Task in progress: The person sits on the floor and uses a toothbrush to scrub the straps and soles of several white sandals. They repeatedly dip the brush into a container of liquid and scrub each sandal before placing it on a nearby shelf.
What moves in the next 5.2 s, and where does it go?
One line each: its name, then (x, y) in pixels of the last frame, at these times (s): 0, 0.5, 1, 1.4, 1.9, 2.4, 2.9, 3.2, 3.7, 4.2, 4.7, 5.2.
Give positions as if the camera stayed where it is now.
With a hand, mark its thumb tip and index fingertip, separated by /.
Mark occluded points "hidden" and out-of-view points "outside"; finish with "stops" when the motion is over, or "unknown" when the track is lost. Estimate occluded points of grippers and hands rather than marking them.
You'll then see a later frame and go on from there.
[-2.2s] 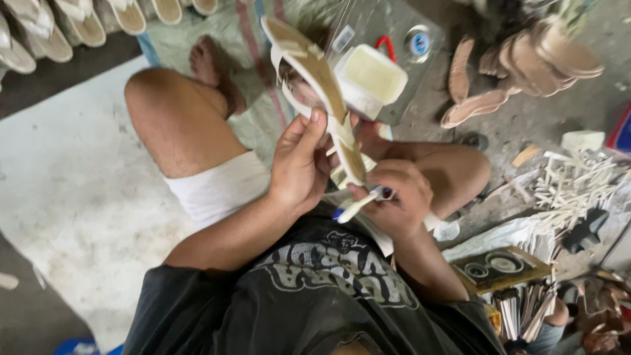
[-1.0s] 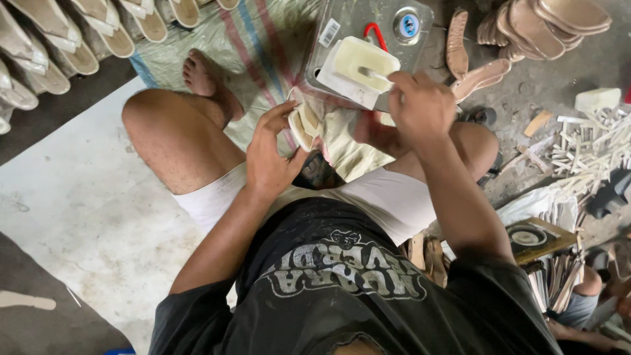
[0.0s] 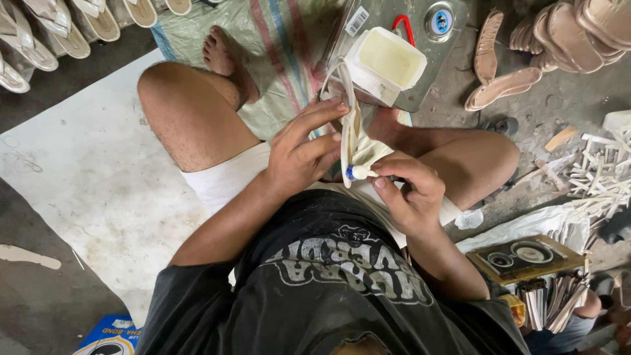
white toothbrush with blue bristles: (369, 174) (395, 125) (400, 120) (387, 138) (392, 151) (391, 145) (397, 139) (382, 150) (376, 162) (367, 175) (364, 195) (463, 210)
white sandal with tan sole: (348, 123) (361, 136) (351, 157) (347, 161) (351, 154) (354, 151) (358, 148) (355, 145) (352, 136) (349, 130) (346, 124) (352, 153)
left hand: (349, 146)/(336, 133) (351, 166)/(353, 112) (341, 164)/(359, 116) (333, 159)/(356, 114) (332, 149)/(354, 109) (335, 148)/(356, 105) (339, 150)/(359, 104) (338, 150)/(351, 103) (328, 145)/(340, 96) (321, 132)/(330, 87) (314, 124)/(321, 78) (328, 109)/(365, 99)
right hand: (376, 179)/(379, 170) (401, 138)/(408, 128) (406, 130)/(414, 121) (402, 139)/(406, 133) (405, 150)/(408, 141) (408, 141)/(412, 133) (412, 140)/(418, 132) (401, 145)/(404, 140) (394, 160)/(398, 153) (378, 170)/(383, 163) (368, 190)/(374, 186) (423, 202)/(430, 187)

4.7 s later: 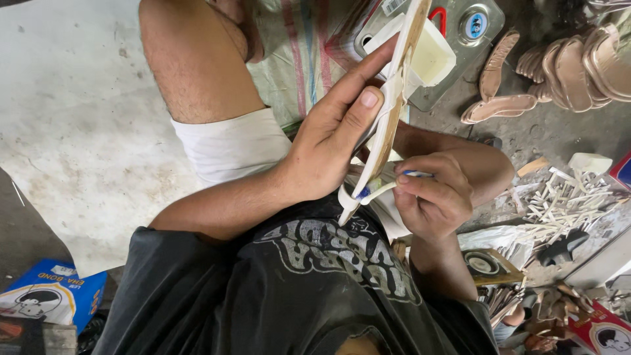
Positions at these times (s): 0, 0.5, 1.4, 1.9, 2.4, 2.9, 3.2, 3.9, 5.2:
white toothbrush with blue bristles: (388, 185) (486, 219) hidden hidden hidden (381, 185) (429, 109) (470, 42) (399, 132)
white sandal with tan sole: (388, 108) (372, 141) outside outside hidden hidden hidden hidden hidden
white sandal with tan sole: hidden hidden hidden hidden hidden (374, 95) (331, 98) (353, 112) (380, 102)
left hand: (375, 97)/(388, 50) (375, 87)/(403, 89) (397, 13)/(381, 6) (369, 12)/outside (384, 37)/outside (355, 129)/(353, 50) (328, 130)/(304, 50) (359, 144)/(340, 79) (382, 146)/(372, 118)
right hand: (394, 182)/(402, 178) (447, 204)/(455, 191) outside outside unknown

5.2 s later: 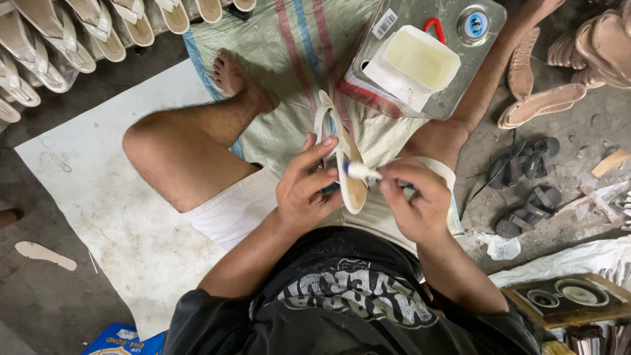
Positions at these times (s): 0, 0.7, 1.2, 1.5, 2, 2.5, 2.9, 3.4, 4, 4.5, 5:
white toothbrush with blue bristles: (369, 174) (375, 191) (386, 185) (395, 168) (382, 176) (372, 189) (371, 180) (368, 164) (407, 176) (382, 141) (369, 171)
white sandal with tan sole: (342, 153) (348, 169) (363, 182) (357, 187) (348, 195) (345, 192) (346, 193) (351, 191) (317, 114) (352, 137) (332, 124)
left hand: (358, 188)/(332, 171) (356, 202)/(336, 161) (360, 227)/(357, 157) (344, 212)/(358, 156) (339, 187)/(353, 144) (325, 167)/(337, 128) (326, 167)/(337, 127) (323, 177)/(332, 133) (270, 144)/(295, 109) (330, 187)/(349, 176) (325, 185)/(337, 186)
right hand: (384, 182)/(385, 172) (388, 190)/(391, 182) (399, 185)/(402, 179) (407, 174)/(410, 166) (397, 175)/(401, 170) (391, 185)/(392, 178) (393, 180)/(396, 173) (392, 170)/(392, 162) (365, 198)/(362, 181) (405, 150)/(407, 143) (386, 168)/(387, 164)

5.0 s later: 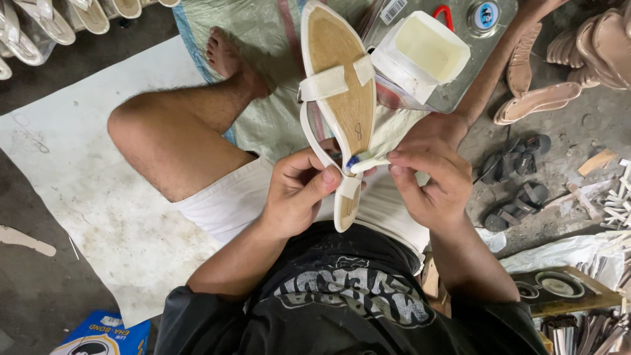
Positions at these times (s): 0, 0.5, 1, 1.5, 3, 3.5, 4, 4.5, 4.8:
white toothbrush with blue bristles: (376, 163) (378, 172) (372, 173) (373, 166) (437, 159) (442, 101) (453, 54) (380, 168) (367, 166)
white sandal with tan sole: (340, 110) (330, 106) (321, 112) (314, 119) (376, 113) (373, 140) (338, 135) (343, 134) (347, 135)
left hand: (330, 176)/(342, 177) (333, 175)/(340, 181) (319, 160)/(338, 165) (325, 169)/(339, 171) (368, 166)/(361, 148) (372, 171)/(357, 141) (345, 154)/(316, 122) (352, 163)/(324, 161) (354, 168)/(329, 165)
right hand: (394, 159)/(396, 156) (397, 170)/(397, 164) (391, 170)/(397, 166) (396, 168)/(398, 162) (410, 147)/(425, 143) (449, 123)/(451, 113) (467, 69)/(466, 60) (399, 179)/(395, 165) (379, 177)/(379, 166)

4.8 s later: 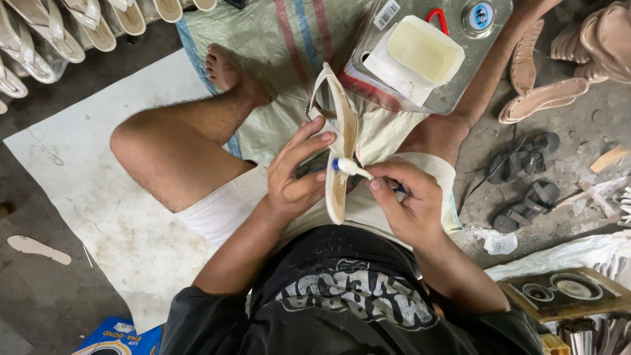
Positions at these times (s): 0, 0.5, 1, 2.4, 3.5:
white toothbrush with blue bristles: (360, 171) (368, 190) (389, 141) (374, 166) (351, 211)
white sandal with tan sole: (338, 141) (344, 154) (348, 180) (339, 177) (311, 149)
left hand: (347, 173)/(320, 171) (348, 172)/(327, 146) (335, 194)/(350, 145) (328, 176)/(342, 130) (298, 150)/(303, 107)
right hand: (372, 181)/(372, 170) (380, 190)/(382, 180) (399, 153)/(404, 142) (391, 165)/(394, 160) (361, 203)/(362, 199)

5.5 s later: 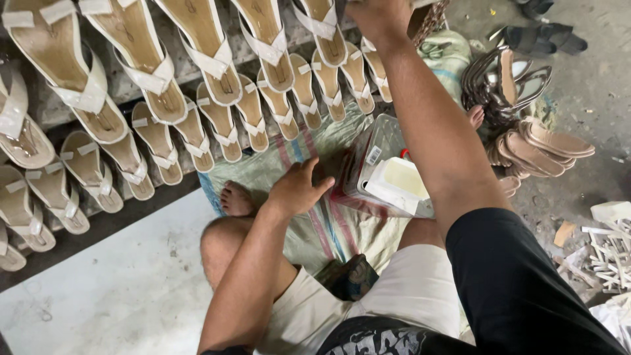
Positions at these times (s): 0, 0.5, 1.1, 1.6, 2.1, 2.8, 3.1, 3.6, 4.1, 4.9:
white toothbrush with blue bristles: hidden hidden (493, 96) (392, 230) (382, 171) (355, 249) (351, 248) (352, 266) (354, 266) (360, 268)
white sandal with tan sole: (367, 14) outside hidden hidden hidden hidden hidden hidden hidden hidden
white sandal with tan sole: hidden hidden (381, 35) (311, 233) (313, 247) (315, 237) (314, 237) (320, 242) (333, 257) (340, 271)
left hand: (331, 181)/(313, 156) (326, 184)/(310, 159) (297, 187)/(283, 129) (303, 254)/(285, 200) (323, 265)/(293, 227) (342, 268)/(316, 250) (337, 262)/(324, 256) (343, 270)/(318, 251) (347, 288)/(321, 247) (336, 292)/(322, 238)

